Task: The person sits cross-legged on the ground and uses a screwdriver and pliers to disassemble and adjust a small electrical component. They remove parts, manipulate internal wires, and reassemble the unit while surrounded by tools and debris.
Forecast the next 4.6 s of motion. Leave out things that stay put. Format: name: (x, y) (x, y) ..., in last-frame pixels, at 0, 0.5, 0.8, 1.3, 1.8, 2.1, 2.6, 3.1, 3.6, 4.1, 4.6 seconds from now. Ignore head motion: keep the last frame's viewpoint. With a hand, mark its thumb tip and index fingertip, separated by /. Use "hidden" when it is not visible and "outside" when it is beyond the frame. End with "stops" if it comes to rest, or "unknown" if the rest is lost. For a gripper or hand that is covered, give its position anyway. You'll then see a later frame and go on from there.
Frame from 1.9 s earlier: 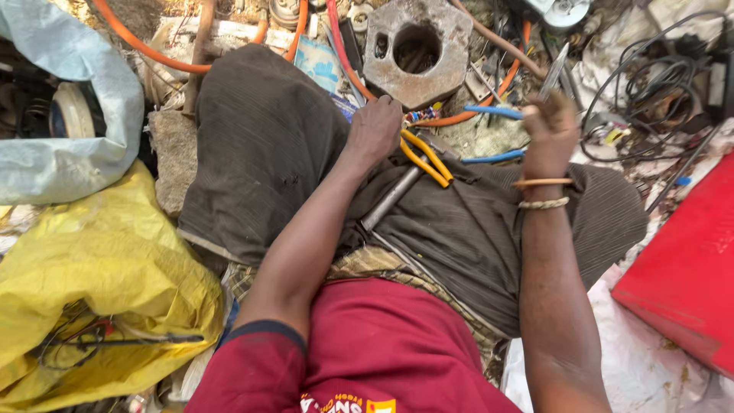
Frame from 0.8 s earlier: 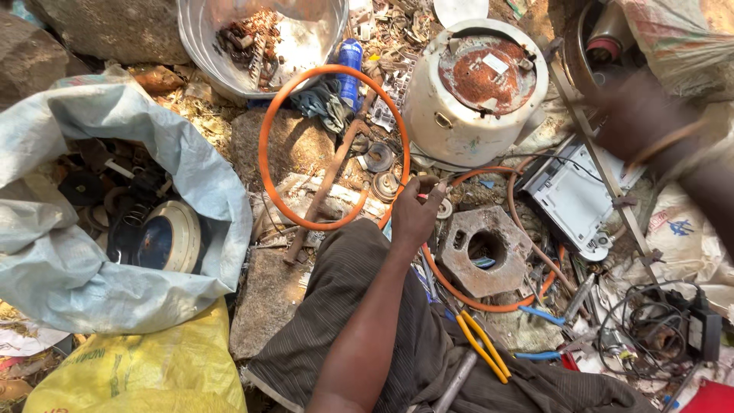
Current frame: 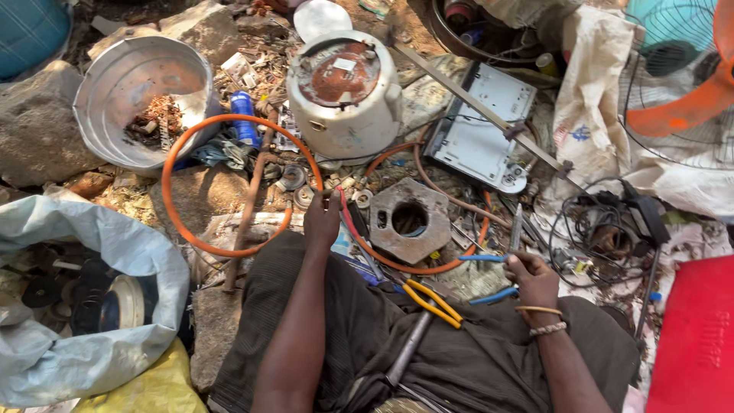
round metal electrical component: (513, 180) (513, 180) (513, 180) (513, 180) (513, 180) (508, 185) (524, 189) (452, 248) (430, 253) (408, 249) (296, 220)
yellow-handled pliers: (429, 301) (429, 301) (429, 301) (447, 302) (447, 309) (445, 309) (441, 306) stops
left hand: (339, 191)/(337, 195) (397, 269)/(405, 238) (415, 287)/(407, 278) (432, 319)/(426, 302) (432, 305)/(420, 300) (435, 296)/(421, 296) (429, 284)/(417, 287) (420, 249)/(448, 256) (447, 282)/(435, 231) (401, 237)/(410, 229) (261, 211)/(281, 199)
right hand: (512, 257)/(509, 252) (486, 246)/(484, 241) (557, 241)/(557, 239) (550, 230)/(553, 224) (513, 203)/(537, 190) (495, 206)/(522, 185) (526, 196)/(543, 191) (462, 264)/(459, 248) (456, 280)/(465, 245) (411, 288)/(419, 260) (403, 327)/(405, 299)

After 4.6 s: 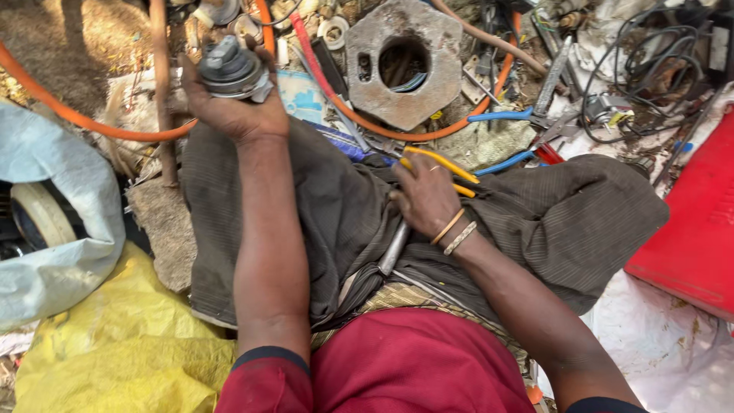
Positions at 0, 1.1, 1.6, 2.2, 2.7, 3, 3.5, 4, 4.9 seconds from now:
round metal electrical component: (233, 71) (159, 79) (160, 65) (251, 74) (388, 211) (366, 206) (403, 214) (427, 214) (338, 168)
yellow-handled pliers: (443, 171) (512, 85) stops
left hand: (176, 59)/(204, 35) (111, 84)/(127, 47) (105, 60)/(134, 32) (208, 35)/(226, 22) (379, 179)/(385, 176) (368, 175)/(370, 173) (391, 188)/(396, 181) (418, 185)/(423, 178) (322, 116)/(343, 104)
right hand: (393, 197)/(396, 166) (352, 151)/(350, 157) (453, 180)/(477, 170) (551, 188)/(543, 174) (443, 205)/(447, 189) (438, 180)/(441, 164) (520, 157)/(534, 137) (506, 201)/(510, 185) (487, 305)/(460, 285)

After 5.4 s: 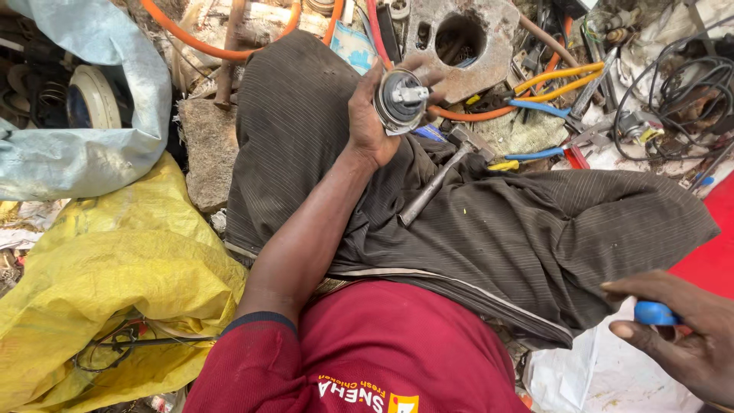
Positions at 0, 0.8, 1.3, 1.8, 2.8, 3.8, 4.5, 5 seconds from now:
round metal electrical component: (401, 100) (408, 86) (409, 91) (408, 100) (409, 106) (394, 100) (404, 101) (418, 111)
blue-handled screwdriver: (651, 312) (481, 176) (469, 147) (465, 140) (462, 138) (420, 156) (455, 149) (466, 143)
left hand: (375, 66)/(420, 59) (384, 53)/(426, 45) (383, 56)/(428, 53) (390, 64)/(422, 73) (387, 70)/(425, 78) (375, 70)/(401, 73) (385, 69)/(413, 75) (406, 77)/(431, 88)
right hand: (608, 335)/(604, 297) (495, 201)/(503, 163) (483, 172)/(481, 138) (468, 154)/(467, 130) (451, 142)/(459, 133) (417, 145)/(412, 157) (446, 153)/(461, 127) (458, 155)/(473, 136)

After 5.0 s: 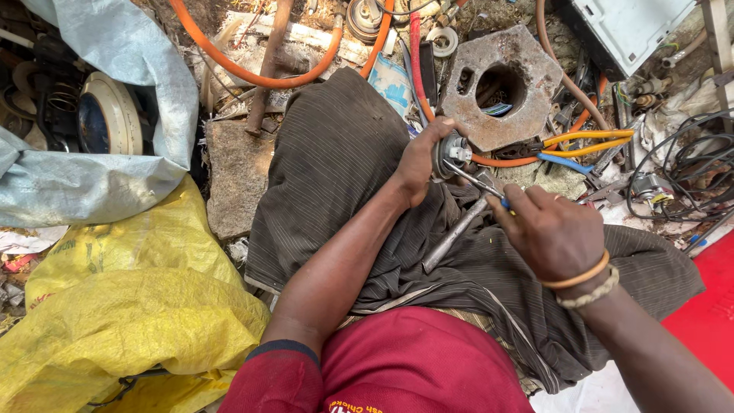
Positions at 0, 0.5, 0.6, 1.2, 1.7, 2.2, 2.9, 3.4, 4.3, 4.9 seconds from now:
round metal electrical component: (452, 155) (452, 157) (456, 163) (444, 157) (427, 129) (430, 124) (464, 163) (477, 177) (448, 137) (447, 143)
blue-handled screwdriver: (500, 198) (503, 202) (506, 206) (462, 193) (426, 190) (446, 190) (498, 174) (560, 168) (438, 122) (486, 164)
left hand: (446, 121)/(467, 134) (444, 124)/(470, 136) (448, 126)/(476, 140) (436, 118)/(466, 129) (402, 98)/(432, 100) (423, 104)/(429, 93) (479, 156)/(475, 146) (481, 162)/(505, 151) (440, 105)/(455, 90) (413, 105)/(467, 101)
right hand: (491, 209)/(508, 192) (491, 210)/(504, 192) (489, 211)/(500, 190) (457, 213)/(468, 195) (429, 182)/(427, 185) (456, 181)/(450, 187) (477, 180)/(485, 165) (554, 159)/(565, 154) (407, 116)/(418, 99) (460, 167)/(475, 146)

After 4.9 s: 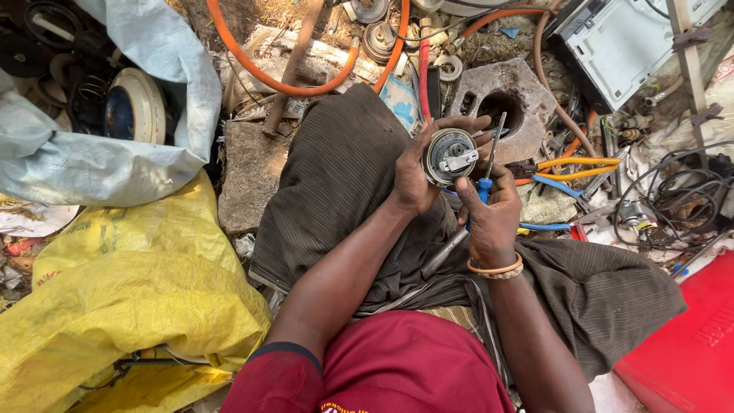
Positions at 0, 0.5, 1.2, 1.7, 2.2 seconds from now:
round metal electrical component: (451, 157) (442, 147) (441, 150) (431, 152) (423, 150)
blue-handled screwdriver: (485, 180) (477, 234) (473, 225) (445, 223) (447, 229)
left hand: (421, 120)/(470, 120) (414, 115)/(455, 120) (420, 123)/(451, 120) (410, 125)/(435, 126) (401, 122)/(426, 123)
right hand: (461, 181)/(475, 163) (466, 239)/(476, 213) (462, 228)/(467, 200) (432, 227)/(442, 202) (432, 229)/(445, 204)

